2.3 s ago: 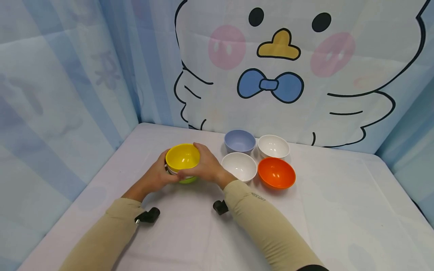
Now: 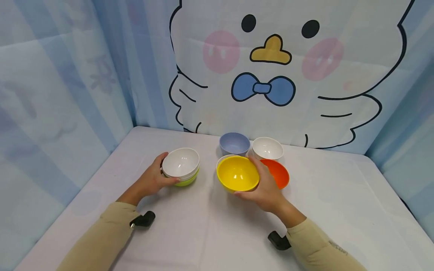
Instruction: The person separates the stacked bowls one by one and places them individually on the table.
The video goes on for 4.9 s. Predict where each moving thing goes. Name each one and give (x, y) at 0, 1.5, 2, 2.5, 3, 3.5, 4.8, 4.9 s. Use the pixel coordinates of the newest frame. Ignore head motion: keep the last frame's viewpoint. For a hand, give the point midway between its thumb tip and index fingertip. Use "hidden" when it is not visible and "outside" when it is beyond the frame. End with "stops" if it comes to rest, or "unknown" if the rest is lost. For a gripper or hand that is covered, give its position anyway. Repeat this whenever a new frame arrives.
yellow bowl: (238, 175) (237, 199) (236, 204) (238, 204) (237, 203) (235, 203) (230, 203) (230, 203)
right hand: (241, 172) (239, 196) (239, 201) (240, 201) (240, 201) (242, 199) (196, 163) (194, 164)

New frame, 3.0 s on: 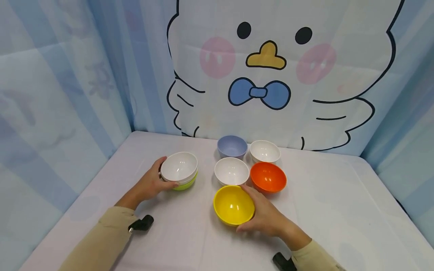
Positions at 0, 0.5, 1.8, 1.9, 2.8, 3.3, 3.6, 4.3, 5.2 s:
white bowl: (179, 167) (179, 167) (179, 167) (179, 167) (178, 172) (179, 170) (185, 163) (226, 162) (274, 201)
right hand: (237, 203) (240, 201) (194, 166) (192, 167) (185, 171) (187, 166) (193, 161) (232, 163) (277, 201)

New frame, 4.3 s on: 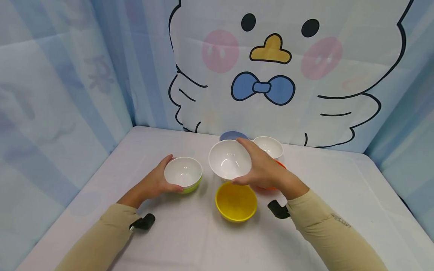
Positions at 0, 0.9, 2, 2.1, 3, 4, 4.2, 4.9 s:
white bowl: (230, 160) (278, 199) (278, 208) (278, 208) (277, 208) (283, 201) stops
right hand: (235, 159) (281, 198) (279, 207) (279, 207) (279, 204) (204, 166) (196, 164) (188, 169)

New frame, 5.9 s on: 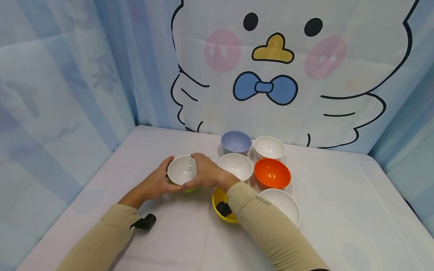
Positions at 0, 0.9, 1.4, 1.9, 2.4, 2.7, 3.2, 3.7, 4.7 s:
white bowl: (183, 170) (213, 157) (261, 162) (297, 172) (312, 180) (316, 185) (313, 191) (310, 192) (309, 193)
left hand: (181, 171) (182, 170) (190, 171) stops
right hand: (188, 169) (217, 156) (263, 162) (297, 171) (313, 180) (317, 185) (316, 190) (312, 192) (311, 193)

